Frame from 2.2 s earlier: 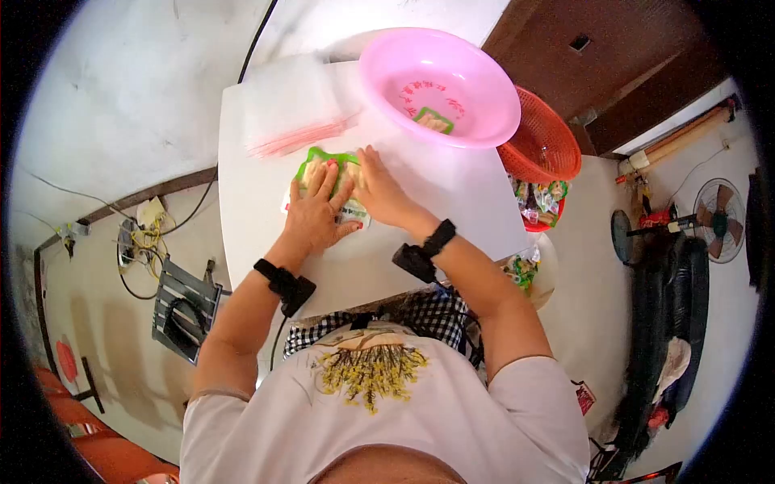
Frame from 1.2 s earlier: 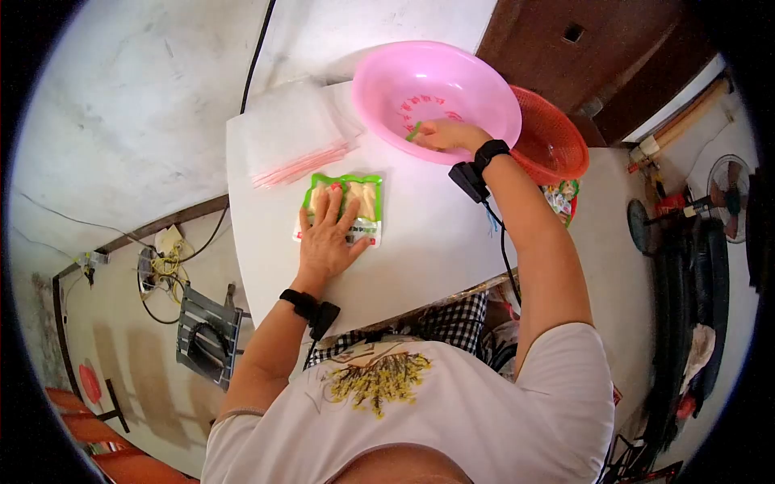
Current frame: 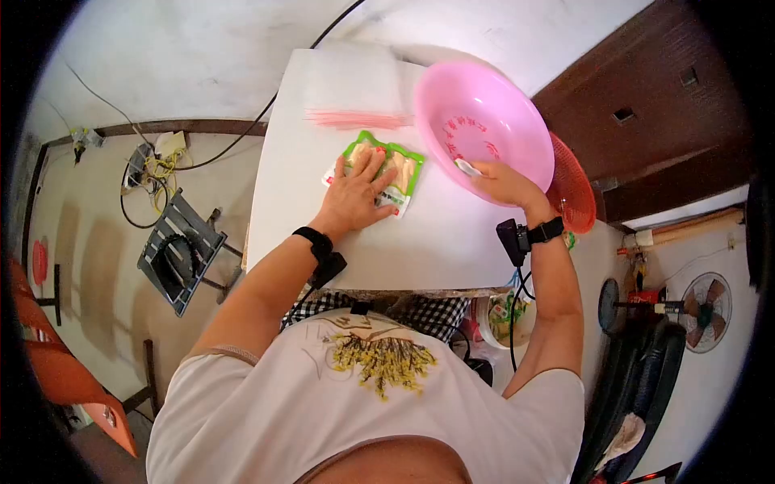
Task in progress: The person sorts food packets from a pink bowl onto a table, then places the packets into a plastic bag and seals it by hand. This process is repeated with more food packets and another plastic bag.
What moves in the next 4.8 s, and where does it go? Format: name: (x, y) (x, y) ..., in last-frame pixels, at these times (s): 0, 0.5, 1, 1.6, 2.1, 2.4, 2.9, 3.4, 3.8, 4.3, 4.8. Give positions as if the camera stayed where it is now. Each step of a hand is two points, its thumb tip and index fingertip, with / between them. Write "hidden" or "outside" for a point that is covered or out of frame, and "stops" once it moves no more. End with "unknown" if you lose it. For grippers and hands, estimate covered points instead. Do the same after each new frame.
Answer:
green food packet: (469, 168) (489, 185) (422, 193) stops
left hand: (392, 209)/(393, 170) (391, 207)/(392, 170) (391, 207)/(394, 168) (392, 205)/(393, 167) (387, 204)/(396, 168) (391, 196)/(400, 160) (471, 306)/(504, 285) (474, 295)/(499, 275) stops
right hand: (469, 181)/(459, 166) (509, 207)/(503, 191) (423, 235)/(425, 204) (419, 214)/(438, 194) (445, 235)/(440, 228) (438, 290)/(438, 276) (555, 297)/(547, 289) (521, 289)/(526, 291) (517, 296)/(521, 290) (500, 315)/(505, 319) (491, 319)/(499, 315)

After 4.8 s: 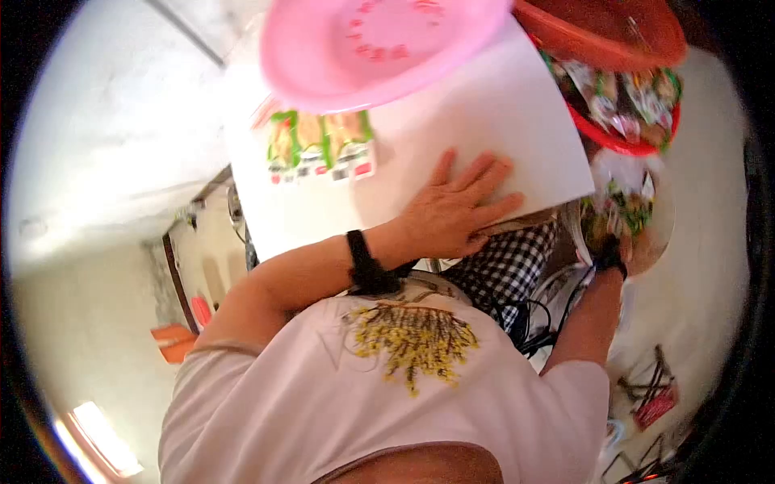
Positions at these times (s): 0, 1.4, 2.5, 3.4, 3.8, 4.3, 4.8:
pink plastic bowl: (381, 39) (360, 7) outside stops
green food packet: hidden (397, 143) (364, 134) (301, 182) (281, 204) stops
clear zip plastic bag: hidden (235, 95) (242, 91) (218, 88) (176, 131) (225, 208) (235, 212)
left hand: (482, 236)/(516, 200) (361, 275)/(363, 246) (250, 118)/(252, 114) (222, 111)/(225, 108) (190, 146)/(196, 145) (255, 234)/(263, 232) (261, 243)/(275, 238)
right hand: (610, 228)/(621, 221) (401, 77)/(407, 84) (346, 184)/(342, 122) (297, 200)/(286, 164) (247, 214)/(239, 198) (252, 223)/(261, 222) (276, 251)/(284, 252)

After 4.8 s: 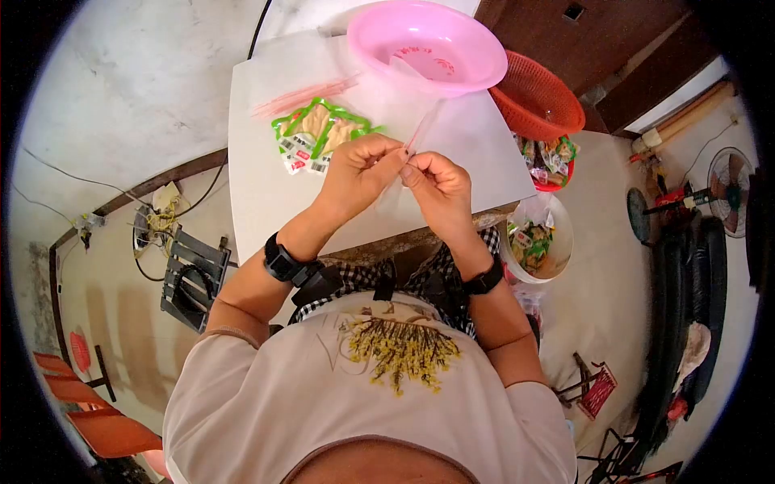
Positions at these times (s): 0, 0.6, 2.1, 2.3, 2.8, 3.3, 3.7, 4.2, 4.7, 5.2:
green food packet: (381, 148) (381, 148) (381, 148) (403, 142) (386, 164) (351, 176) (354, 223) (378, 212) (396, 191) (424, 170)
clear zip plastic bag: (394, 121) (440, 147) (453, 154) (448, 156) (444, 155) (436, 161) (431, 164) (425, 179) (427, 180) (442, 178)
left hand: (403, 153)/(408, 156) (414, 158)/(415, 148) (394, 167)/(383, 145) (404, 164)/(394, 136) (382, 200)/(389, 167) (344, 178)/(343, 162) (327, 226)/(338, 210) (363, 215)/(371, 203) (370, 221)/(386, 190) (405, 197)/(407, 195)
right hand: (399, 169)/(403, 173) (433, 201)/(449, 206) (469, 202)/(468, 191) (471, 201)/(470, 192) (477, 198)/(478, 190) (457, 205)/(458, 197) (441, 203)/(443, 194) (416, 218)/(414, 208) (414, 226)/(413, 218) (417, 227)/(416, 220)

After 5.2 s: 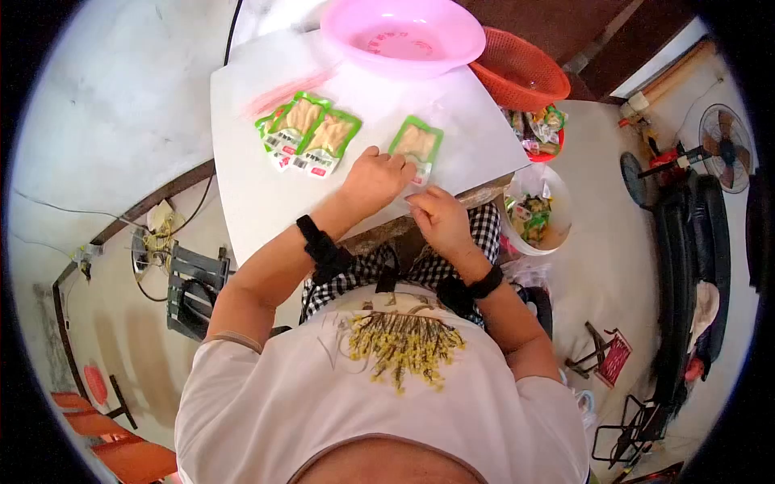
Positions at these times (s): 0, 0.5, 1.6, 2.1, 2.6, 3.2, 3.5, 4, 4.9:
green food packet: (327, 143) (327, 143) (325, 135) (349, 233) (390, 219) (413, 195) (437, 175) (449, 155) (447, 146)
clear zip plastic bag: (434, 155) (432, 146) (403, 161) (407, 160) (421, 157) (416, 174) (426, 170) (427, 163) (412, 163)
left hand: (398, 179)/(400, 177) (403, 165)/(396, 167) (321, 151)/(311, 148) (325, 235)/(333, 232) (366, 225)/(374, 222) (394, 212)/(407, 198) (420, 188)/(428, 182) (440, 193)/(452, 176) (299, 141)/(283, 117)
right hand: (414, 208)/(412, 201) (425, 205)/(422, 194) (418, 210)/(422, 208) (422, 203)/(428, 202) (434, 198)/(437, 198) (427, 205)/(430, 200) (434, 207)/(437, 203) (435, 209)/(435, 203) (423, 213)/(425, 210)

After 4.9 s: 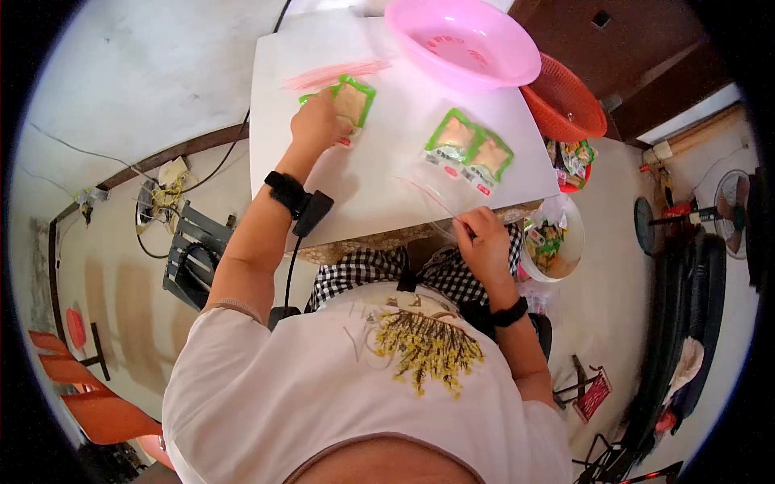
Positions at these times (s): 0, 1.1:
green food packet: (349, 109) (470, 196)
left hand: (344, 124)/(332, 97) (431, 197)/(444, 187)
right hand: (459, 223)/(462, 221) (474, 209)/(475, 200)

